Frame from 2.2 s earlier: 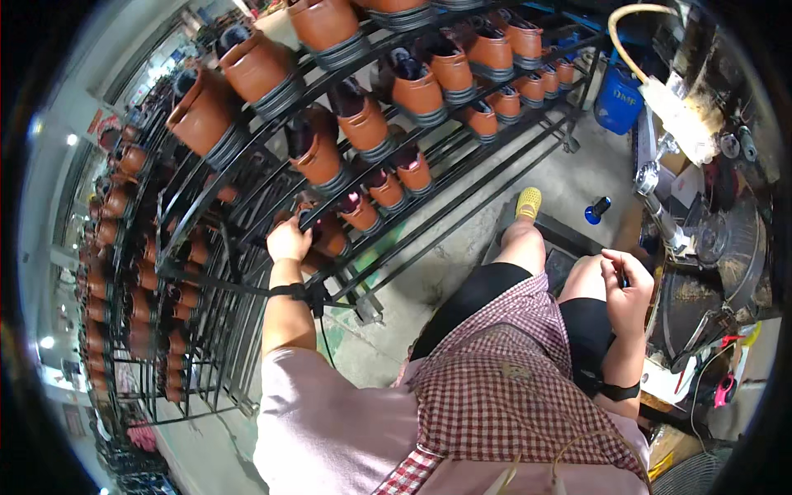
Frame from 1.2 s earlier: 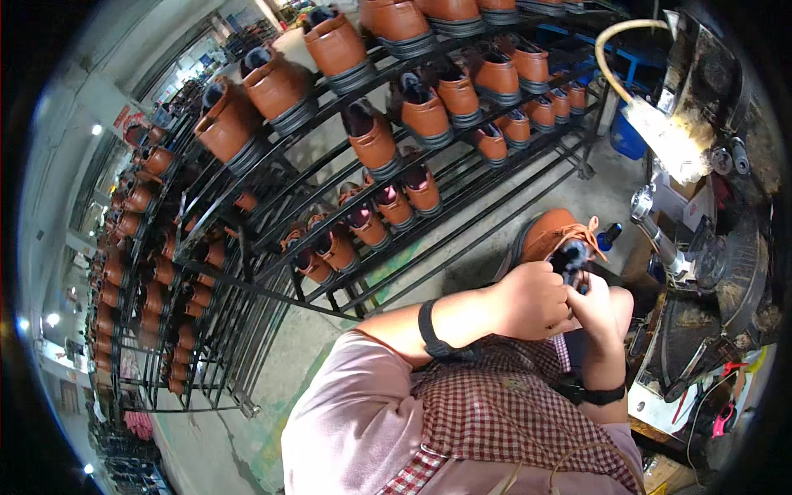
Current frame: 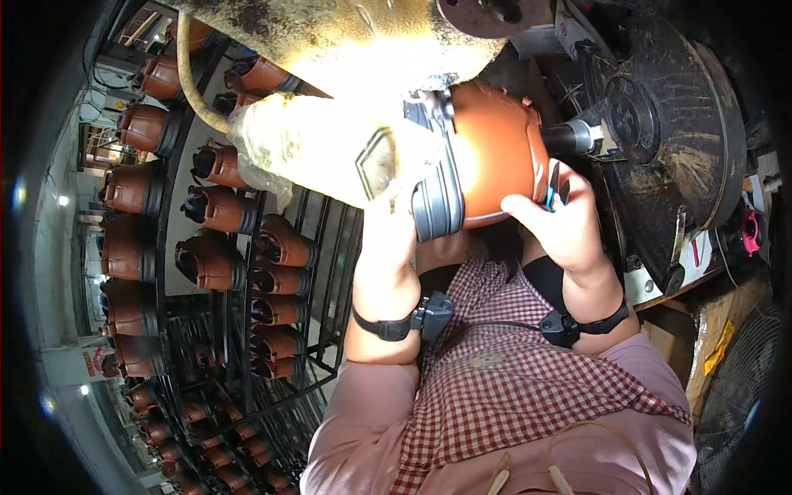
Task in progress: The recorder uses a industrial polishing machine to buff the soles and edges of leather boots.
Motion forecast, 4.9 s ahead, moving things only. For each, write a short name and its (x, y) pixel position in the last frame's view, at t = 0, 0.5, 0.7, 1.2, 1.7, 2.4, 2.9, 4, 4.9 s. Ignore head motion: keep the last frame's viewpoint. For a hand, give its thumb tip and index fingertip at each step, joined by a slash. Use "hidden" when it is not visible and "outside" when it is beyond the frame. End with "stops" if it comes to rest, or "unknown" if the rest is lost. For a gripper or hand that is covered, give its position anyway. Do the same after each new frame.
brown leather boot: (476, 158) (479, 156) (483, 164) (494, 219) (483, 194) (477, 152) (476, 138) (502, 218) (482, 182)
blue-handled thread snips: (551, 192) (560, 174) (565, 172) (579, 165) hidden hidden hidden hidden hidden
left hand: (411, 155)/(414, 131) (413, 168)/(417, 141) (411, 172)/(415, 146) (490, 263)/(421, 184) (457, 230)/(408, 159) (459, 220)/(425, 140) (425, 137)/(427, 91) (469, 212)/(438, 151) (412, 165)/(397, 120)
right hand: (501, 202)/(508, 178) (509, 176)/(514, 157) (516, 170)/(540, 175) (530, 153)/(553, 169) (568, 151)/(557, 136) (535, 123)/(521, 87) (530, 102)/(514, 72) (542, 209)/(528, 164) (562, 200)/(528, 167)

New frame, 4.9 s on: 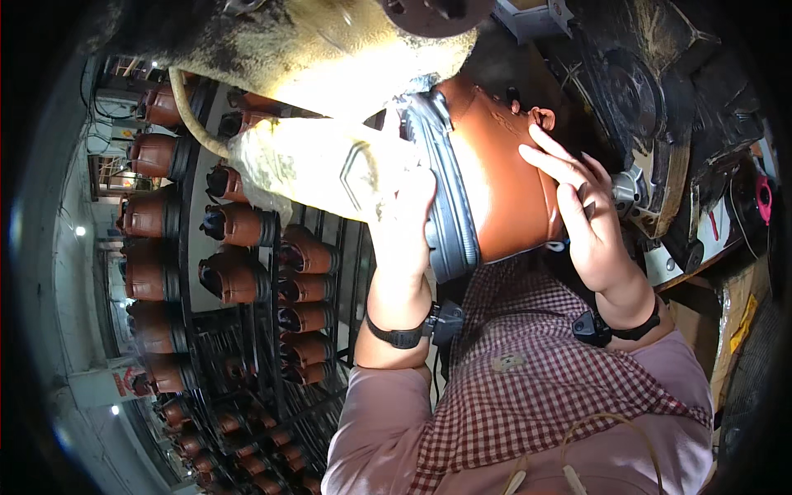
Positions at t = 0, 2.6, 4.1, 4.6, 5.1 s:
brown leather boot: (485, 173) (242, 337) stops
brown leather boot: (233, 275) (233, 275) (483, 148) (481, 142) (485, 153)
blue-handled thread snips: hidden hidden (550, 174) (562, 160) (569, 161)
left hand: (415, 164)/(397, 121) (253, 297)/(249, 293) (403, 159)/(389, 121) (400, 179)/(389, 141) (404, 187)/(396, 150)
right hand: (569, 183)/(532, 154) (652, 100)/(685, 91) (501, 195)/(504, 161) (516, 177)/(512, 145) (517, 170)/(538, 167)

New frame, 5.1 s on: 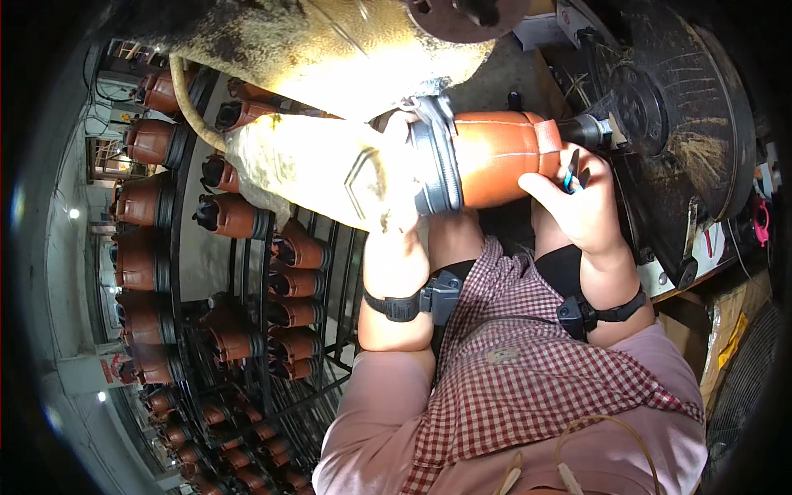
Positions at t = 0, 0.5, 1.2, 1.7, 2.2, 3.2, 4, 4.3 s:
brown leather boot: (485, 158) (501, 211) (485, 171) (478, 143) (479, 147) (523, 234) (476, 164) (485, 147)
blue-handled thread snips: (572, 174) (585, 163) hidden hidden (543, 133) hidden hidden (585, 189)
left hand: (406, 191)/(398, 151) (489, 274)/(429, 181) (446, 211)/(416, 157) (450, 198)/(431, 138) (398, 106)/(426, 84) (497, 297)/(432, 203) (410, 159)/(389, 115) (409, 129)/(423, 118)
right hand: (519, 180)/(541, 178) (538, 154)/(574, 176) (570, 125)/(550, 99) (531, 107)/(514, 76) (533, 122)/(525, 103) (566, 168)/(541, 143) (561, 187)/(534, 148) (613, 161)/(588, 121)

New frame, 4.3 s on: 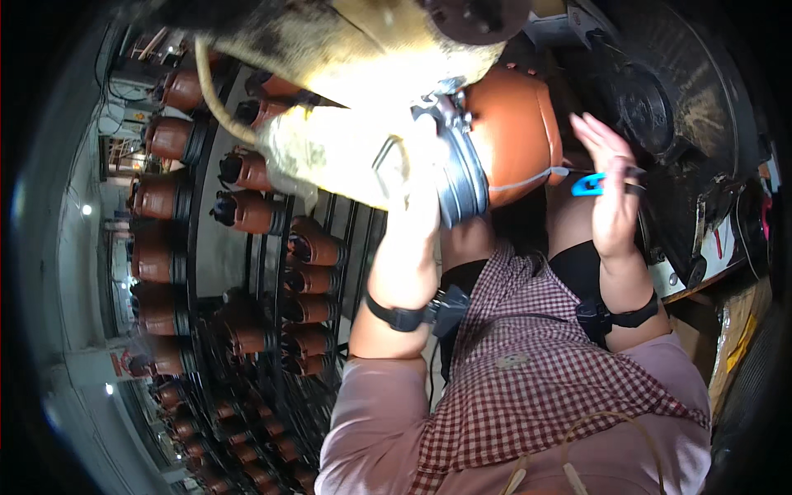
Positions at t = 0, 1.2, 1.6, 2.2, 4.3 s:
brown leather boot: (495, 142) (384, 293) (249, 294) (240, 295) (240, 295)
brown leather boot: (249, 212) (249, 212) (249, 212) (247, 213) (498, 149)
blue-handled thread snips: (594, 184) hidden (434, 280) (471, 248) (580, 161)
left hand: (422, 124)/(435, 115) (383, 310)/(376, 257) (268, 314)/(280, 284) (256, 205)/(254, 211) (414, 123)/(436, 112)
right hand: (620, 156)/(595, 117) (464, 278)/(438, 267) (440, 285)/(412, 269) (458, 263)/(436, 239) (530, 161)/(542, 157)

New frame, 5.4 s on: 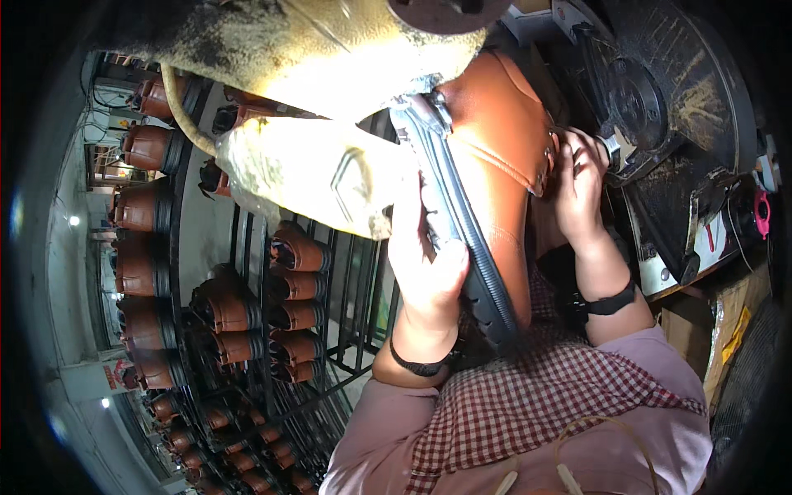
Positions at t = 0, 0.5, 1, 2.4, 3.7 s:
brown leather boot: (489, 186) (472, 143) (480, 134) (505, 214) (378, 202)
left hand: (474, 250)/(412, 160) (467, 218)/(407, 125) (398, 113)/(443, 87) (440, 232)/(418, 166) (378, 241)/(318, 203)
right hand: (565, 143)/(553, 128) (539, 102)/(518, 69) (535, 101)/(521, 75) (574, 181)/(541, 158) (485, 220)/(499, 214)

